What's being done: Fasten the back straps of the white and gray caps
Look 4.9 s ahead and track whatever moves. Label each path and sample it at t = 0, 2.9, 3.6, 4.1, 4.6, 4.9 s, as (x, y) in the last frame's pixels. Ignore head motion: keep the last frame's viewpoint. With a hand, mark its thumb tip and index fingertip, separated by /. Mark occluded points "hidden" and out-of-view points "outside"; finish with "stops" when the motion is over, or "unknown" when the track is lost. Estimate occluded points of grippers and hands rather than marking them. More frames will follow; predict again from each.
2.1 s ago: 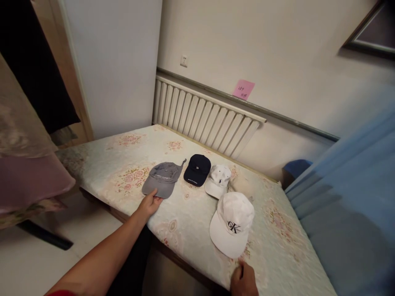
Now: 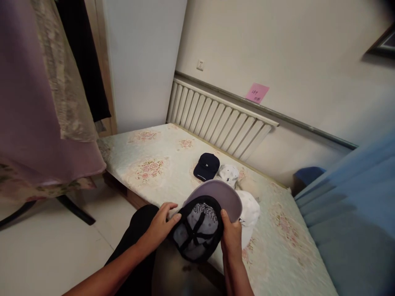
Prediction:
gray baseball cap: (204, 220) hidden (193, 203) (188, 200) (194, 198) (206, 218)

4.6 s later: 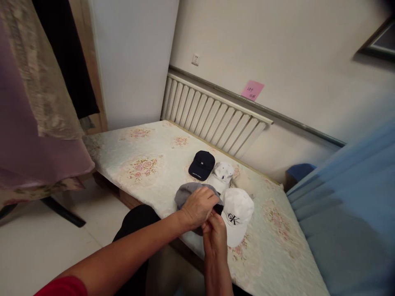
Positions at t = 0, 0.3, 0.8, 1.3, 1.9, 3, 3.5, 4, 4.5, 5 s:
gray baseball cap: (188, 197) (201, 217) (202, 218) (203, 215) (196, 218) (187, 224) (187, 223) (187, 224) (189, 216) (190, 220)
left hand: (216, 206)/(214, 206) (215, 197)/(216, 199) (211, 194)/(211, 196) (195, 219)/(198, 219) (192, 211)/(192, 214) (185, 193)/(183, 197) (186, 187)/(187, 183) (175, 208)/(173, 207) (175, 197)/(176, 194) (187, 206)/(189, 205)
right hand: (208, 212)/(208, 208) (223, 214)/(223, 213) (221, 200)/(217, 198) unknown

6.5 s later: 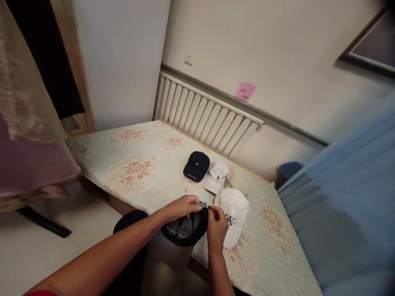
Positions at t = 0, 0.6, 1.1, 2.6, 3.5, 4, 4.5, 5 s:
gray baseball cap: (183, 230) (185, 219) (177, 230) (185, 234) (189, 216) (175, 235) (181, 213) (180, 219)
left hand: (200, 209)/(198, 209) (203, 173)/(204, 178) (191, 200)/(192, 202) (209, 190)/(211, 196) (195, 155)/(197, 160) (189, 185)/(189, 189) (195, 166)/(196, 169) (190, 183)/(191, 188)
right hand: (211, 209)/(210, 208) (216, 193)/(215, 192) (202, 201)/(201, 201) (175, 251)/(171, 234) (218, 200)/(210, 188) (198, 206)/(196, 201) (207, 182)/(207, 177) (197, 194)/(197, 190)

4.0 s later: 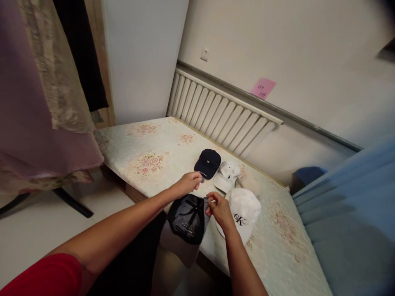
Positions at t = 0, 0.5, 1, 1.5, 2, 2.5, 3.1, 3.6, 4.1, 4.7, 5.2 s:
gray baseball cap: (186, 226) (193, 206) (192, 212) (192, 215) (191, 218) stops
left hand: (202, 179)/(202, 184) (209, 162)/(210, 165) (203, 178)/(203, 183) (206, 187)/(204, 188) (202, 194)/(202, 193) (202, 192)/(200, 191) (199, 194)/(199, 194) (203, 196)/(200, 197) (201, 198)/(199, 196) (199, 199)/(201, 196) (200, 205)/(202, 201)
right hand: (210, 201)/(207, 196) (220, 178)/(219, 174) (208, 189)/(209, 186) (210, 191)/(209, 188) (207, 196)/(205, 192) (201, 197)/(202, 193) (203, 200)/(203, 194) (203, 200)/(203, 195) (201, 200)/(201, 196) (200, 202)/(202, 199) (202, 201)/(202, 202)

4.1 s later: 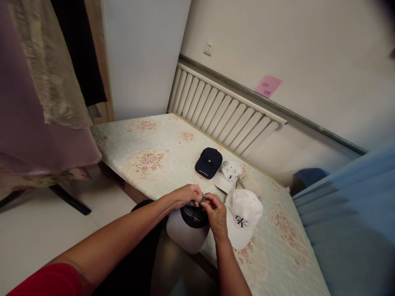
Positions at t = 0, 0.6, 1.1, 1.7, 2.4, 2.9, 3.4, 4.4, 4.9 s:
gray baseball cap: (191, 222) (190, 221) (190, 221) (191, 221) (191, 221) (190, 224) (195, 213) (189, 216) (186, 216)
left hand: (203, 199)/(201, 198) (201, 201)/(203, 197) (201, 207)/(204, 202) (199, 206)/(201, 201) (195, 212)/(201, 209) (196, 215)/(202, 212) (189, 202)/(190, 208) (184, 195)/(188, 196) (181, 197)/(185, 196)
right hand: (203, 202)/(203, 198) (202, 204)/(204, 200) (204, 203)/(203, 204) (207, 207)/(207, 208) (205, 212)/(206, 213) (204, 216)/(204, 213) (203, 218)/(204, 215) unknown

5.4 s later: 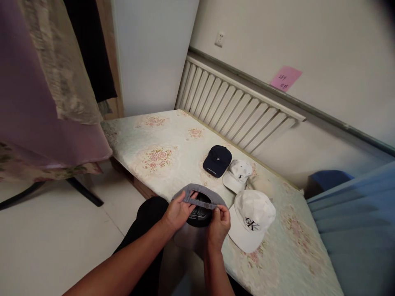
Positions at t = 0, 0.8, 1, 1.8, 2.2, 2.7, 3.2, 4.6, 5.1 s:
gray baseball cap: (198, 212) (198, 212) (200, 213) (200, 208) (201, 209) (199, 214) (200, 219) (204, 220) (203, 223)
left hand: (186, 191)/(190, 189) (197, 222)/(195, 221) (199, 217)/(202, 208) (203, 212)/(207, 208) (202, 211)/(206, 207) (204, 212)/(210, 206) (211, 216)/(214, 212) (218, 220)/(215, 215) (218, 220)/(213, 218)
right hand: (218, 208)/(217, 207) (216, 210)/(216, 209) (216, 211)/(216, 210) (216, 211)/(216, 211) (215, 212)/(216, 212) (217, 211)/(218, 212) (219, 213)/(219, 213) (223, 222)/(219, 219) (219, 222)/(218, 224)

